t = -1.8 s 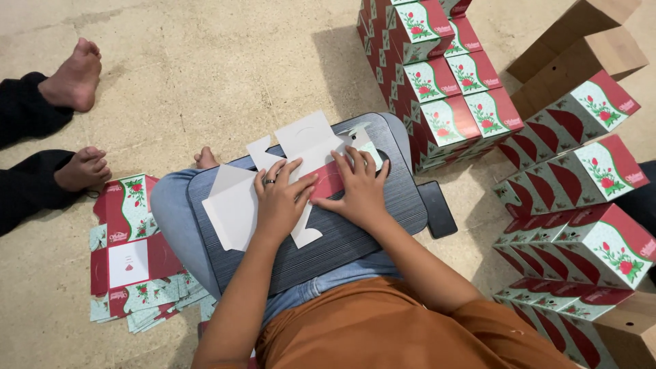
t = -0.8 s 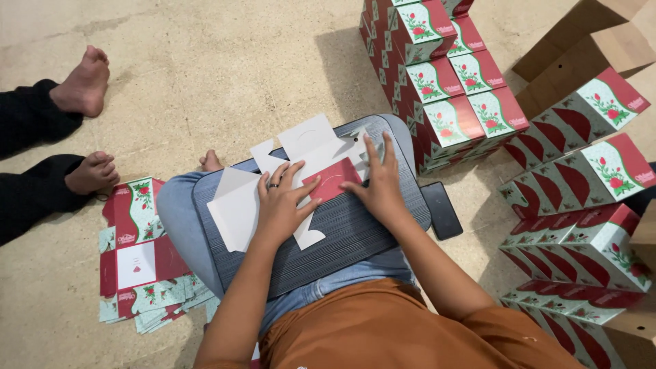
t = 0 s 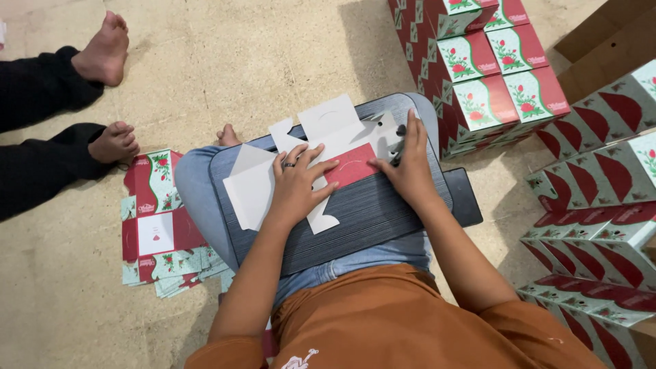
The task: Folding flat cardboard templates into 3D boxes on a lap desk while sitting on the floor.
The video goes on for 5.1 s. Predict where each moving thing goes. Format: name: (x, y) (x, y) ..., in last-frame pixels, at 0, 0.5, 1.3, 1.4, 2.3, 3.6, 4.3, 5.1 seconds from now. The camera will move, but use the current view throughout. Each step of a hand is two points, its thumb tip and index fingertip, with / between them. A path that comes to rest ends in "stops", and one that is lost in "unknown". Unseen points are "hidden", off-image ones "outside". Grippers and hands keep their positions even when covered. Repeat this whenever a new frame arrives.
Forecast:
red and green floral cardboard box template: (318, 167) (318, 175) (317, 175) (314, 175) (305, 183) (305, 192) (308, 191) (333, 181)
left hand: (338, 184)/(337, 165) (338, 173)/(299, 122) (339, 180)/(336, 156) (340, 180)/(336, 156) (331, 187)/(321, 160) (333, 183)/(325, 161) (312, 177)/(322, 164) (311, 166)/(289, 113)
right hand: (370, 163)/(413, 110) (385, 166)/(404, 116) (372, 111)/(373, 110) (361, 122)/(353, 114) (352, 145)/(344, 143) (349, 143)/(355, 128) (323, 159)/(351, 136) (326, 210)/(323, 181)

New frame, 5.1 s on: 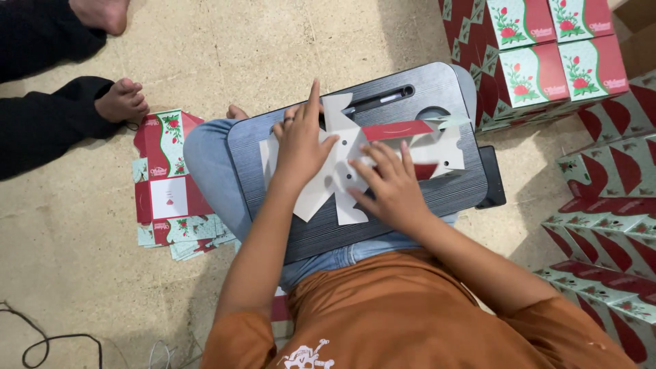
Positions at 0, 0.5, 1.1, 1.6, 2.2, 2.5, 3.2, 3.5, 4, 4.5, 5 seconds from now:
red and green floral cardboard box template: (359, 159) (363, 139) (361, 135) (367, 148) (362, 146) (362, 138) (356, 136) (351, 139) (359, 130) (366, 128) (370, 124)
dark gray lap desk: (357, 166) (357, 166) (357, 166) (356, 166) (348, 159) (344, 151) stops
left hand: (335, 140)/(315, 81) (337, 122)/(347, 114) (336, 126)/(330, 103) (321, 101)/(317, 105) (317, 85)/(306, 95) (318, 72)/(306, 82) (335, 139)/(330, 112) (333, 139)/(324, 115) (348, 145)/(334, 116) (351, 154)/(338, 113) (360, 147)/(344, 111)
right hand: (350, 189)/(349, 160) (357, 141)/(360, 112) (368, 120)/(345, 109) (371, 143)/(357, 120) (353, 149)/(335, 121) (336, 155)/(333, 113) (344, 132)/(330, 114) (341, 135)/(327, 114) (355, 124)/(345, 105) (416, 136)/(388, 131) (390, 174)/(390, 148)

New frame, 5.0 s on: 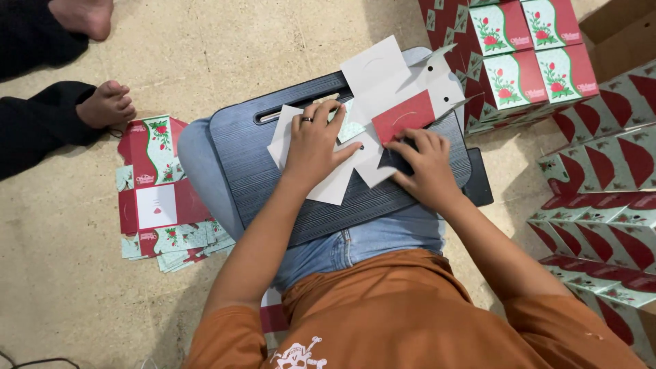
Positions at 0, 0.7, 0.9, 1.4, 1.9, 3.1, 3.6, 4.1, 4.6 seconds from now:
red and green floral cardboard box template: (367, 123) (367, 123) (367, 124) (368, 124) (370, 122) (359, 92) (354, 93) stops
left hand: (358, 146)/(342, 110) (352, 143)/(343, 111) (351, 141)/(342, 110) (351, 141)/(342, 111) (351, 142)/(341, 111) (365, 134)/(366, 124) (378, 148)/(368, 117) (371, 143)/(369, 123) (368, 138)/(369, 122)
right hand: (387, 173)/(387, 147) (352, 163)/(383, 146) (374, 151)/(389, 141) (374, 152)/(389, 142) (378, 149)/(385, 134) (389, 157)/(381, 147) (391, 116)/(391, 108) (379, 137)/(383, 117) (374, 132)/(385, 120)

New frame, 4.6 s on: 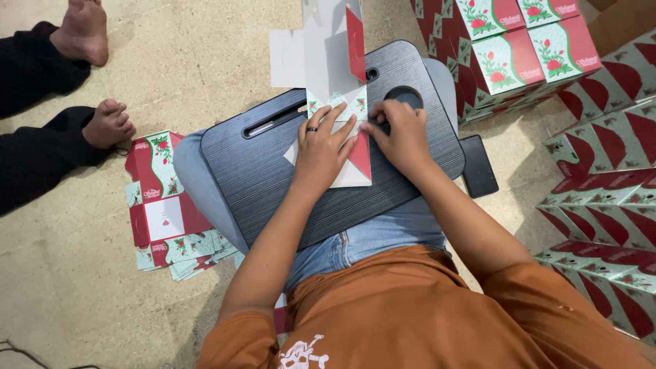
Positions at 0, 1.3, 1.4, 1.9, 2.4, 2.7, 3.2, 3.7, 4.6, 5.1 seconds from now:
red and green floral cardboard box template: (335, 92) (308, 137) (306, 138) (296, 138) (287, 150) (286, 151) (284, 150) (283, 147) (284, 146) (278, 149)
left hand: (356, 137)/(356, 119) (353, 150)/(352, 133) (357, 155)/(352, 134) (354, 130)/(331, 100) (348, 135)/(321, 91) (349, 123)/(321, 89) (350, 126)/(336, 93) (341, 125)/(341, 101) (343, 129)/(340, 102) (343, 130)/(340, 103)
right hand: (364, 130)/(373, 116) (349, 118)/(330, 113) (350, 119)/(328, 111) (417, 108)/(394, 85) (371, 147)/(384, 91) (368, 137)/(380, 94) (373, 117)/(382, 93) (347, 144)/(381, 84) (359, 135)/(395, 76) (343, 150)/(385, 79)

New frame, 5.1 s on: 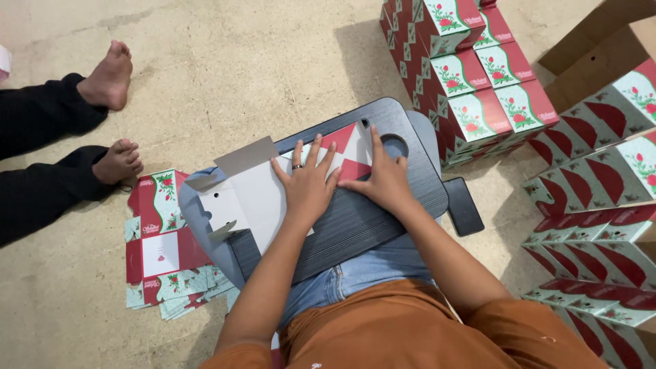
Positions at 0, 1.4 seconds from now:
left hand: (338, 169)/(335, 146) (349, 176)/(357, 145)
right hand: (337, 186)/(374, 126) (356, 142)/(364, 139)

